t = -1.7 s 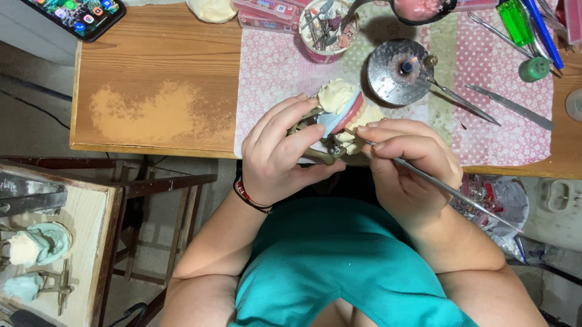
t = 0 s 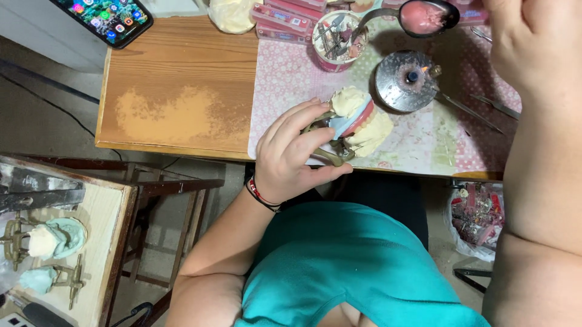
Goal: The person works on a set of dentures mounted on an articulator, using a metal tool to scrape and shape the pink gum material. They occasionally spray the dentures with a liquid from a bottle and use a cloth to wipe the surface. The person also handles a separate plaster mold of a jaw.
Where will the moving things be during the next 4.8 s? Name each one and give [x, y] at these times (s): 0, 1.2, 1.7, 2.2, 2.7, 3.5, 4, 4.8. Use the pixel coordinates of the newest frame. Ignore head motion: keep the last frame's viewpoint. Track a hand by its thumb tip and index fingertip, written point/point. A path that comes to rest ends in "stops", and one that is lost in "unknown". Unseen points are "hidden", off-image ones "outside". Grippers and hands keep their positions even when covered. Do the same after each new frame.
denture casts on brass articulator: [356, 121] [331, 141] [318, 147] [315, 149] [321, 139] [326, 139] stops
long metal wax spatula: hidden [412, 189] [398, 208] [395, 207] [424, 189] [438, 154] stops
left hand: [353, 168]/[327, 133] [327, 148]/[310, 109] [326, 141]/[301, 119] [327, 142]/[298, 125] [321, 134]/[300, 113] [323, 134]/[307, 113] stops
right hand: outside/[505, 10] [365, 169]/[401, 182] [348, 186]/[380, 199] [348, 184]/[375, 199] [405, 160]/[406, 110] [374, 142]/[397, 141] stops

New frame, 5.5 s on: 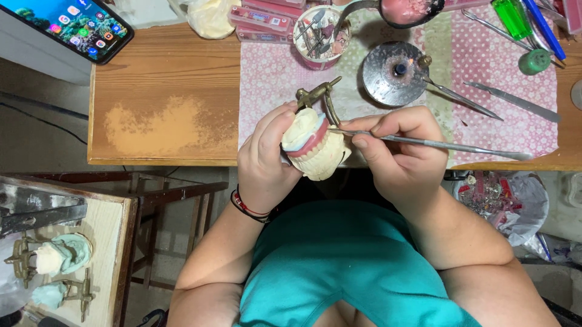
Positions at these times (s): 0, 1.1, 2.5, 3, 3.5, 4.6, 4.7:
denture casts on brass articulator: [313, 142] [312, 140] [316, 138] [316, 139] [315, 138] [276, 176] [278, 174]
long metal wax spatula: [430, 144] [434, 126] hidden hidden hidden [490, 72] [493, 71]
left hand: [311, 135]/[290, 115] [312, 134]/[291, 114] [310, 137]/[293, 114] [310, 134]/[293, 112] [307, 135]/[291, 114] [296, 186]/[254, 149] [299, 186]/[255, 144]
right hand: [359, 137]/[382, 134] [353, 127]/[372, 126] unknown

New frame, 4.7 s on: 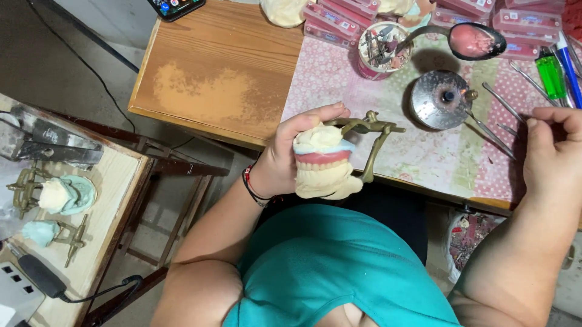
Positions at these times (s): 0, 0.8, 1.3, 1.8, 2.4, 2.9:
denture casts on brass articulator: [326, 158] [379, 138] [385, 141] [376, 139] [364, 139] [366, 141]
long metal wax spatula: [524, 121] [531, 127] stops
left hand: [340, 176]/[317, 124] [357, 155]/[372, 111] [357, 154]/[371, 112] [357, 159]/[353, 108] [349, 152]/[344, 96] [350, 152]/[345, 96]
right hand: [535, 119]/[537, 114] [548, 116]/[558, 117] [542, 110]/[547, 136] [541, 114]/[564, 112] [546, 113]/[573, 107] [553, 112]/[573, 108]

